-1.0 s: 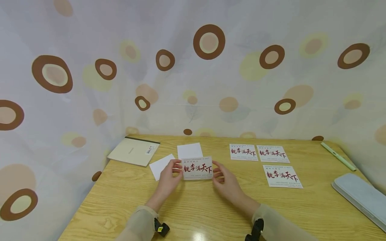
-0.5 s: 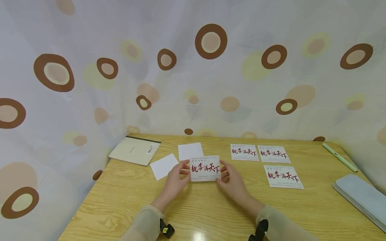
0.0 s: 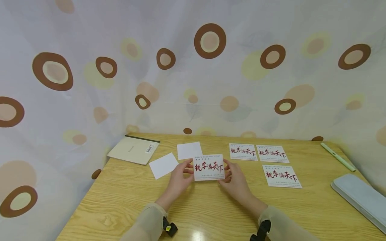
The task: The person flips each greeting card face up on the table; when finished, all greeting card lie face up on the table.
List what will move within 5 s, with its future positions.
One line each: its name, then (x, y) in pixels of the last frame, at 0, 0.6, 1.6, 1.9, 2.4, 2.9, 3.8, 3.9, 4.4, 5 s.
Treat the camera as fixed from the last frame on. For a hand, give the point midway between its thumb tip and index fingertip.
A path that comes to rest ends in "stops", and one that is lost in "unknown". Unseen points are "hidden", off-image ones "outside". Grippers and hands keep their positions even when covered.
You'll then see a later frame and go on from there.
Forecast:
white greeting card with red calligraphy: (209, 167) (213, 167) (224, 166) (229, 165) (236, 166) (243, 168) (247, 170) stops
left hand: (198, 165) (201, 165) (212, 163) (217, 163) (224, 164) (231, 165) (234, 166) stops
right hand: (224, 168) (228, 168) (239, 166) (243, 165) (251, 167) (258, 170) (261, 172) stops

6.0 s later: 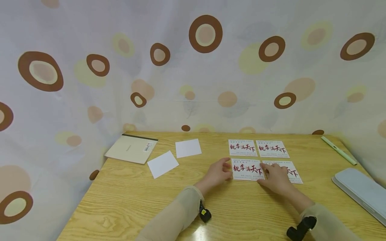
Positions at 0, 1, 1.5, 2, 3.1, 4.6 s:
left hand: (234, 164) (214, 157) (203, 156) (196, 154) (188, 153) (186, 153)
right hand: (261, 171) (249, 162) (239, 159) (230, 154) (210, 152) (202, 155)

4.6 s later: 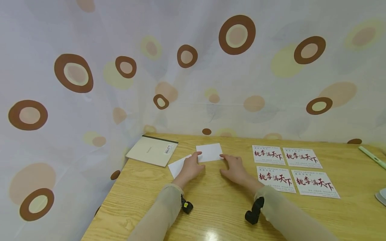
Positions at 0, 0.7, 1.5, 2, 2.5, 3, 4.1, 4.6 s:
white greeting card with red calligraphy: (209, 153) (211, 153) (212, 153) (212, 153) (212, 153) (213, 155) (216, 154) (217, 155)
right hand: (224, 160) (225, 158) (229, 156) (229, 154) (228, 155) (230, 155) (234, 152) (235, 152)

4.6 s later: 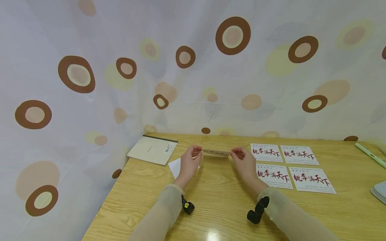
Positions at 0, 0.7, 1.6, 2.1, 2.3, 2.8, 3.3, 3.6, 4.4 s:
white greeting card with red calligraphy: (216, 153) (219, 153) (219, 154) (219, 152) (220, 152) (223, 152) (227, 151) (229, 152) (233, 150)
left hand: (206, 149) (209, 148) (209, 147) (209, 148) (210, 148) (212, 149) (216, 150) (218, 151) (222, 150)
right hand: (234, 150) (237, 149) (237, 148) (237, 147) (238, 147) (240, 148) (243, 149) (244, 150) (248, 149)

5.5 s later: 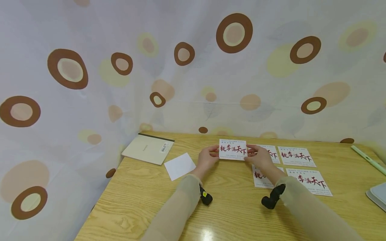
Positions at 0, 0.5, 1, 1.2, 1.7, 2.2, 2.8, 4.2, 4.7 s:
left hand: (222, 151) (223, 150) (223, 151) (223, 151) (223, 151) (223, 151) (222, 151) (209, 151) (197, 155)
right hand: (247, 150) (247, 152) (248, 151) (249, 151) (250, 151) (251, 150) (251, 150) (237, 153) (227, 155)

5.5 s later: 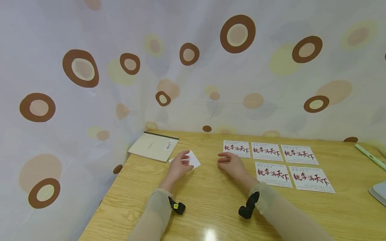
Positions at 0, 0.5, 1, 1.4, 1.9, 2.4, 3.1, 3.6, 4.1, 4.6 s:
left hand: (196, 157) (191, 159) (186, 160) (184, 161) (182, 164) (183, 166) (185, 166) (185, 165) (187, 164) (188, 161)
right hand: (222, 158) (218, 158) (214, 158) (210, 159) (206, 159) (205, 161) (205, 161) (206, 160) (207, 159) (209, 157)

